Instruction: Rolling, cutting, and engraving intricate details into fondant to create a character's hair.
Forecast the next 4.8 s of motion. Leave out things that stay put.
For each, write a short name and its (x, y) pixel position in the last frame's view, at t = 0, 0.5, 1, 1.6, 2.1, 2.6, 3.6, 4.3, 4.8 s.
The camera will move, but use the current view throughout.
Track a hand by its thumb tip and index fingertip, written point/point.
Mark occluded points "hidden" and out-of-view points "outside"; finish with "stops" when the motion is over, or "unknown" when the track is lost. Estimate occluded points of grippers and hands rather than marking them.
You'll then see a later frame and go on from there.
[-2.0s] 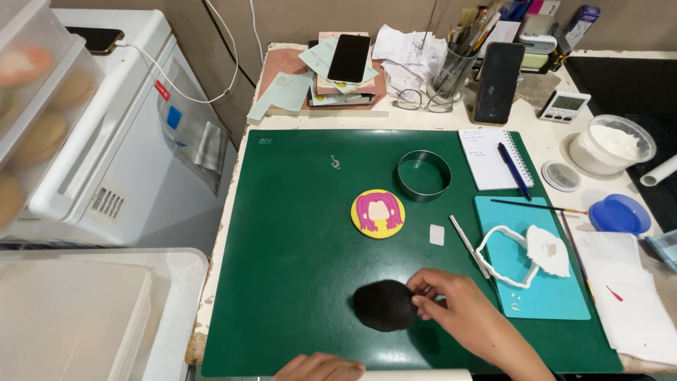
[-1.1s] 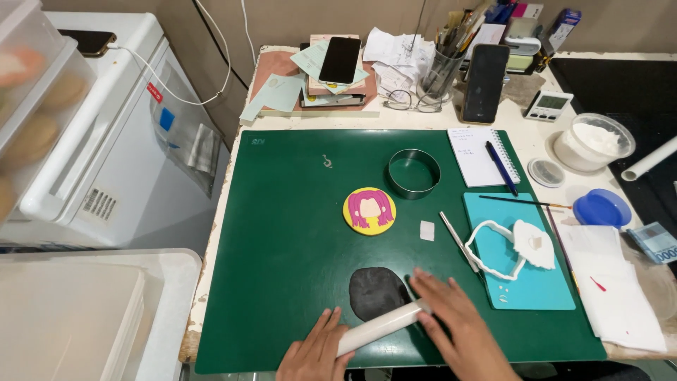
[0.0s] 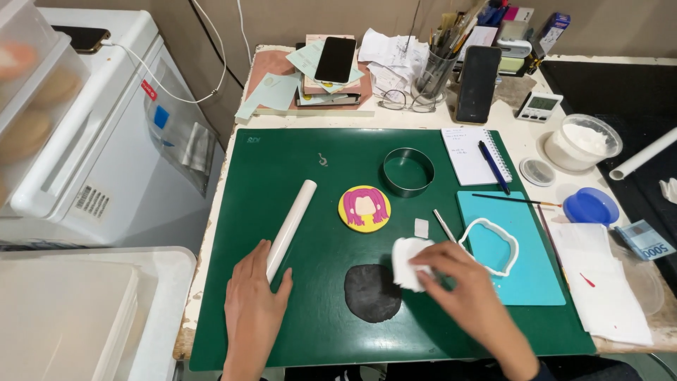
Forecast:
white embossing stamp: (411, 264) (358, 270) (357, 264) (355, 261) (357, 262) (357, 263) (357, 266) (358, 273) (367, 293)
left hand: (288, 272)/(267, 243) (318, 296)/(312, 269) (382, 330)/(368, 291) (390, 327)/(374, 287) (391, 331)/(371, 295) (396, 340)/(371, 294) (399, 340)/(371, 290) (392, 344)/(371, 294) outside/(394, 370)
right hand: (417, 278)/(409, 265) (363, 279)/(357, 272) (361, 275)/(361, 267) (358, 274)/(369, 267) (363, 271)/(365, 262) (363, 274)/(367, 266) (366, 274)/(366, 270) (365, 279)/(368, 277) (366, 291)/(365, 285)

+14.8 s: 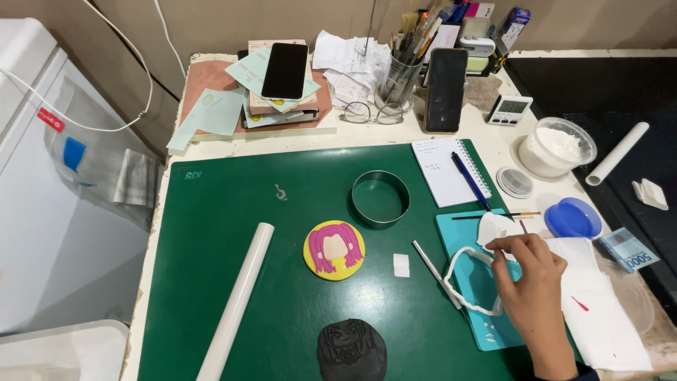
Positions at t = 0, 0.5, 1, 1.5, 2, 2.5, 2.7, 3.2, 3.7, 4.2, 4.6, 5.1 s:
silver craft knife: (437, 275) (422, 270) (423, 284) (455, 338) (465, 339) (602, 329) (584, 265) (574, 262) (647, 228) (610, 262) outside outside
yellow cookie with pink-haired character: (334, 250) (334, 250) (334, 250) (334, 246) (299, 353) (269, 378) (271, 373) (270, 374) (268, 380) outside stops
purple-handled paintbrush: (525, 230) (525, 230) (525, 230) (525, 230) (525, 230) (525, 230) (525, 230) (566, 275) (642, 215) (590, 246) outside outside
right hand: (499, 256)/(486, 250) (431, 293)/(438, 291) (442, 306)/(439, 310) (438, 335)/(424, 327) (433, 331)/(420, 323) (582, 282)/(560, 282) (563, 250)/(561, 249) (575, 269)/(567, 264) (620, 215)/(619, 218) (601, 245)/(596, 247) outside outside

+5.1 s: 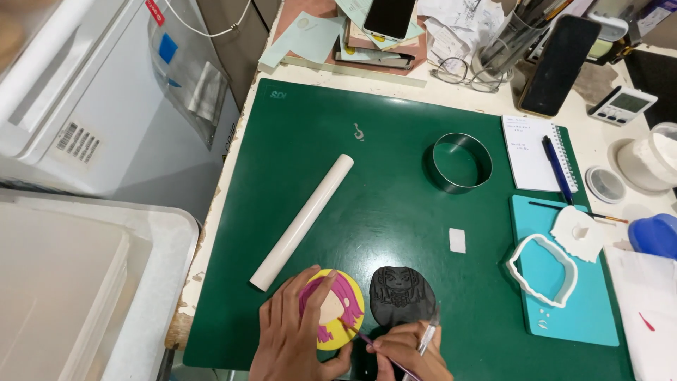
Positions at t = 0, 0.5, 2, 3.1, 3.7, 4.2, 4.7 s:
silver craft knife: (425, 341) (422, 344) (418, 355) (489, 299) (462, 273) (452, 274) (451, 276)
purple-handled paintbrush: (379, 348) (373, 351) (361, 352) (508, 260) stops
left hand: (352, 346)/(328, 277) (350, 344)/(329, 279) (347, 342)/(334, 293) (346, 336)/(340, 279) (358, 329)/(339, 278) stops
right hand: (379, 345)/(368, 349) (376, 351)/(369, 352) (367, 356)/(364, 363) (462, 287)/(443, 279) (429, 281)/(428, 272) (420, 284)/(420, 275) (420, 287)/(419, 276)

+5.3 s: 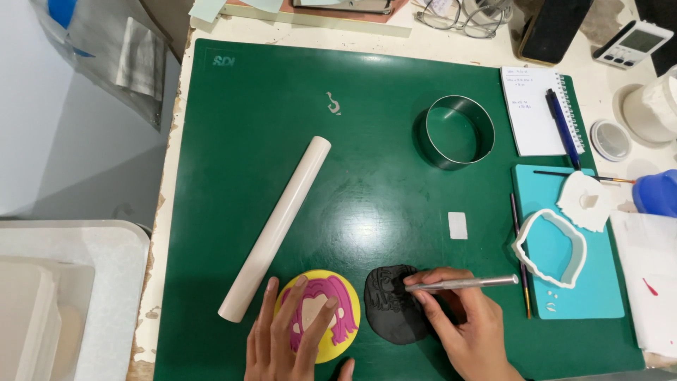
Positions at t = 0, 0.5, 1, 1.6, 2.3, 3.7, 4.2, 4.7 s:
silver craft knife: (460, 283) (464, 294) (469, 297) (469, 301) (475, 293) (494, 348) (465, 345) (438, 343)
left hand: (358, 350)/(329, 296) (358, 349)/(328, 294) (356, 349)/(328, 295) (356, 351)/(328, 294) (357, 348)/(330, 294) (358, 355)/(332, 302) (352, 364)/(337, 346) (346, 361)/(326, 330)
right hand: (422, 295)/(421, 283) (420, 298)/(425, 287) (422, 299)/(427, 288) (422, 299)/(431, 290) (430, 293)/(432, 277) (444, 333)/(435, 327) outside (420, 335)/(410, 315)

